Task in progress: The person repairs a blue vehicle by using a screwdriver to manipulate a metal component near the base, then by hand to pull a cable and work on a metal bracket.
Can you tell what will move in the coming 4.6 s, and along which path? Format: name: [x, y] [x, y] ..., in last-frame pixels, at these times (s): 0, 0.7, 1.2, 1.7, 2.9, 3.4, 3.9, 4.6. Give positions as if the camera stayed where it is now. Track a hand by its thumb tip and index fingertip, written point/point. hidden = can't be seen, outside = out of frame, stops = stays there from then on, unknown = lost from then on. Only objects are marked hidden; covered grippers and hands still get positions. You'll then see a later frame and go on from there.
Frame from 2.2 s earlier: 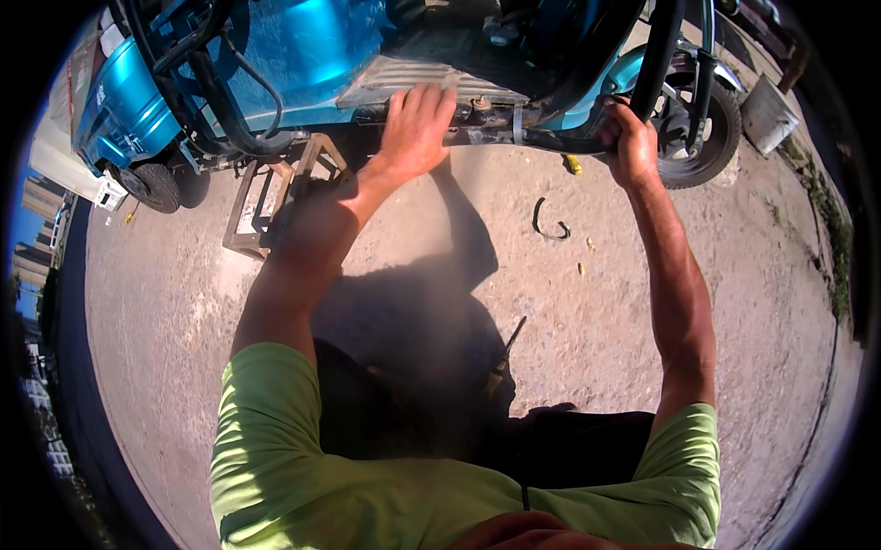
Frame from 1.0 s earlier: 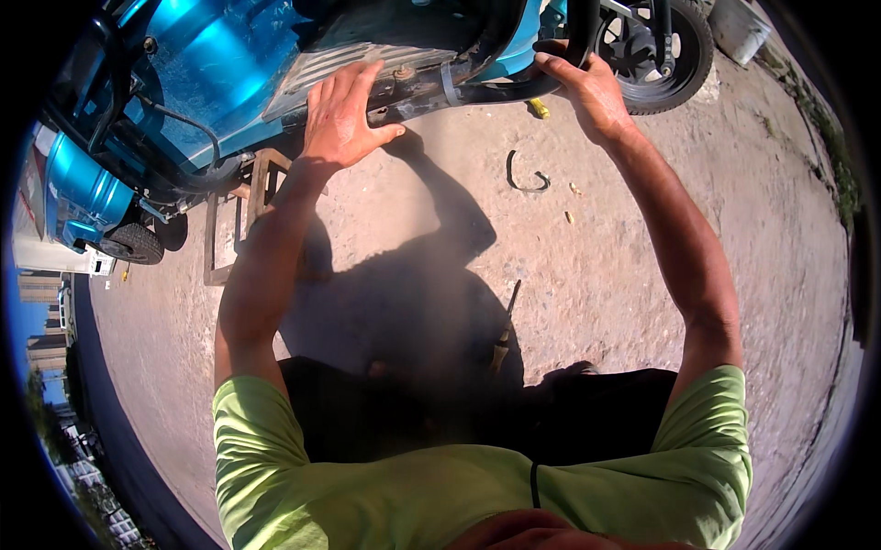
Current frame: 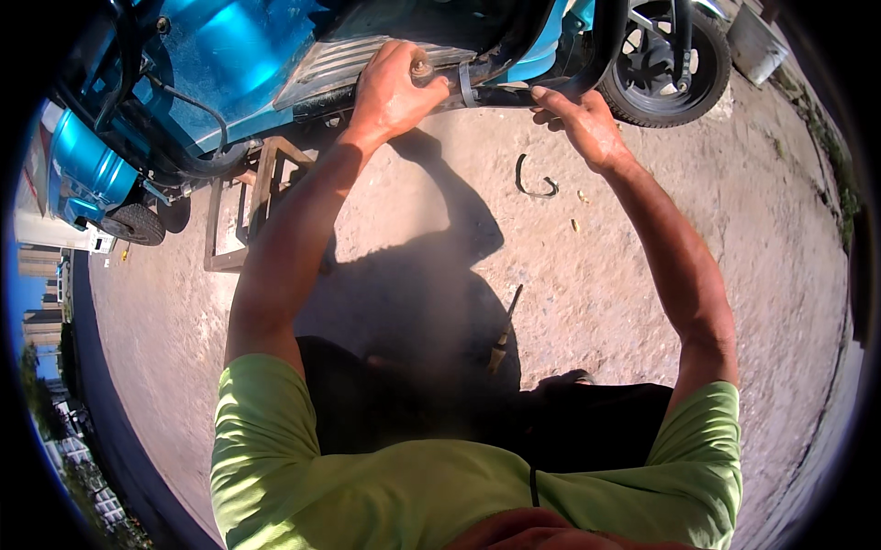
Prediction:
yellow and black handled screwdriver: [505, 330] [505, 330] [504, 331] [495, 315] [481, 172] [480, 117] [444, 103] [452, 107]
left hand: [444, 82]/[422, 62] [408, 26]/[403, 30] [414, 39]/[401, 36] [389, 27]/[388, 34] unknown
right hand: [538, 89]/[537, 104] [581, 245]/[575, 244] [492, 358]/[490, 343] [496, 343]/[494, 326] [513, 205]/[489, 182] [498, 124]/[487, 111] [463, 112]/[457, 94] [466, 120]/[457, 118]

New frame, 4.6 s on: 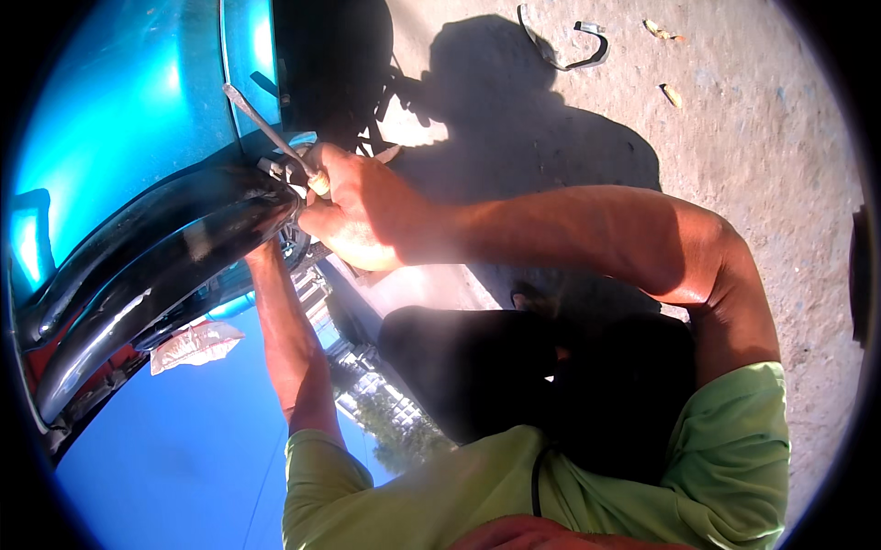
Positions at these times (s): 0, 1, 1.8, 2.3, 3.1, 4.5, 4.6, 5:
yellow and black handled screwdriver: [311, 175] [343, 200] [428, 222] [382, 218] [379, 221] [380, 208] stops
left hand: [248, 192]/[223, 182] [251, 189]/[222, 181] [231, 207]/[217, 186] [249, 195]/[218, 184] [232, 210]/[213, 188] [218, 180]/[225, 160] [204, 185]/[224, 159] [339, 244]/[346, 228]
right hand: [314, 212]/[320, 190] [341, 243]/[319, 210] [469, 256]/[444, 220] [425, 240]/[413, 218] [412, 248]/[396, 240] [409, 240]/[414, 222] [409, 236]/[418, 215] [420, 207]/[427, 196]

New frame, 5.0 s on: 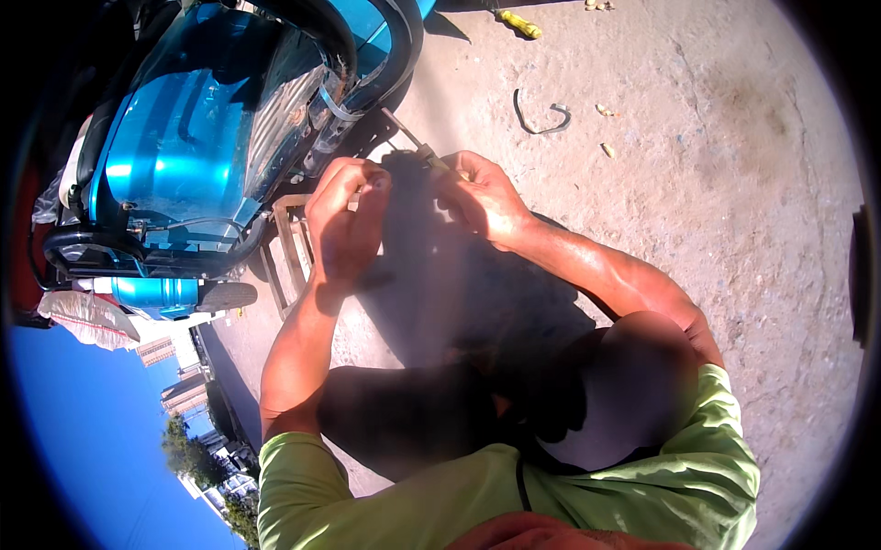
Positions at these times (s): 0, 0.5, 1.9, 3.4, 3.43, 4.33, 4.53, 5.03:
yellow and black handled screwdriver: [425, 151] [441, 152] [443, 141] [447, 135] [448, 137] [445, 140] [441, 140] [430, 146]
left hand: [372, 166]/[378, 161] [431, 126]/[452, 142] [427, 115]/[455, 134] [425, 106]/[455, 124] [425, 106]/[455, 124] [417, 106]/[449, 123] [417, 106]/[448, 123] [406, 106]/[433, 124]
right hand: [437, 173]/[436, 176] [465, 154]/[445, 174] [461, 175]/[470, 187] [461, 174]/[470, 174] [462, 174]/[472, 172] [472, 162]/[464, 179] [462, 171]/[474, 176] [454, 155]/[438, 183]

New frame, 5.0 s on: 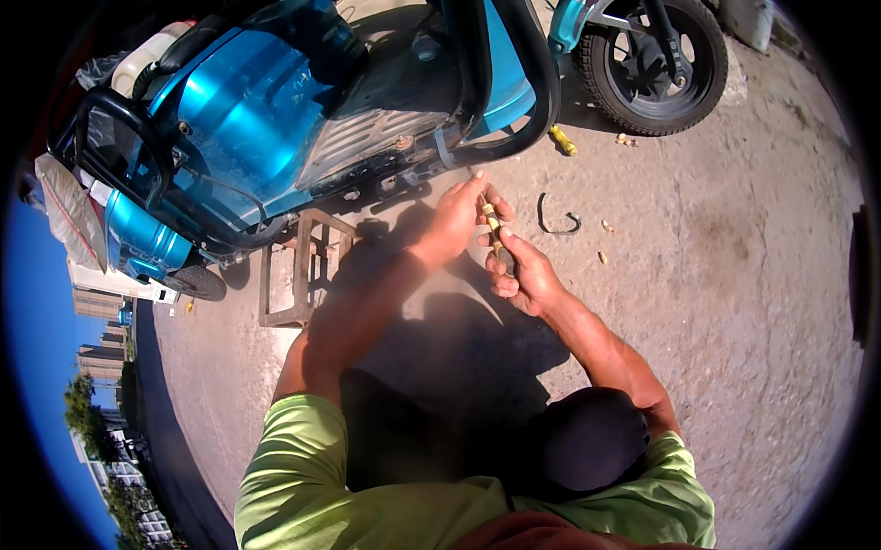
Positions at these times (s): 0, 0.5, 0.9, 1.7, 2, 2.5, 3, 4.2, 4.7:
yellow and black handled screwdriver: [489, 212] [505, 233] [502, 231] [463, 226] [458, 224] [461, 222] [465, 222] [459, 222] [446, 229]
left hand: [481, 174]/[494, 197] [489, 208]/[478, 213] [439, 171]/[430, 109] [424, 166]/[423, 129] [427, 171]/[417, 143] [428, 171]/[419, 148] [430, 170]/[423, 141] stops
right hand: [508, 225]/[485, 242] [525, 249]/[501, 270] [520, 248]/[497, 260] [483, 254]/[454, 253] [478, 246]/[447, 250] [476, 241]/[455, 249] [480, 242]/[458, 250] [474, 240]/[457, 242] [458, 246]/[441, 252]

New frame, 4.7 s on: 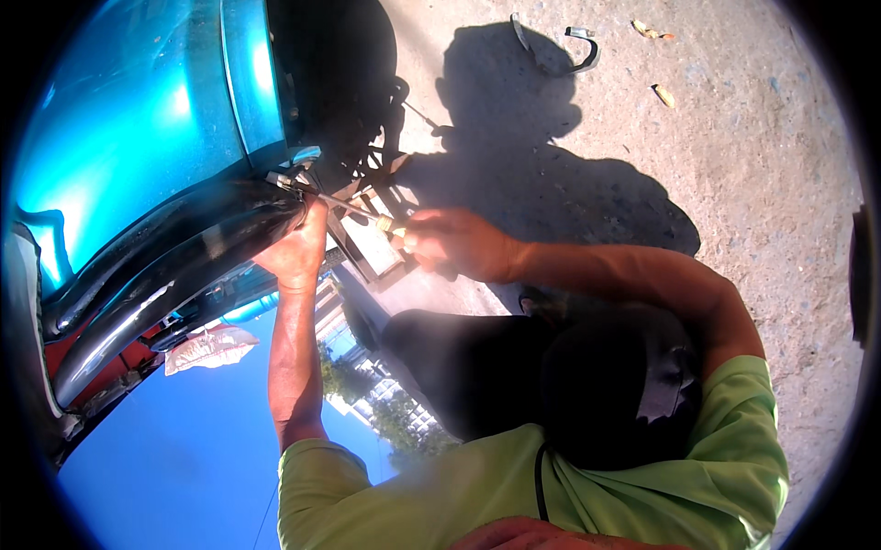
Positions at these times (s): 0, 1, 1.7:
yellow and black handled screwdriver: [384, 224] [384, 215] [394, 206]
right hand: [404, 239]/[401, 246] [419, 232]/[405, 223] [418, 224]/[424, 233]

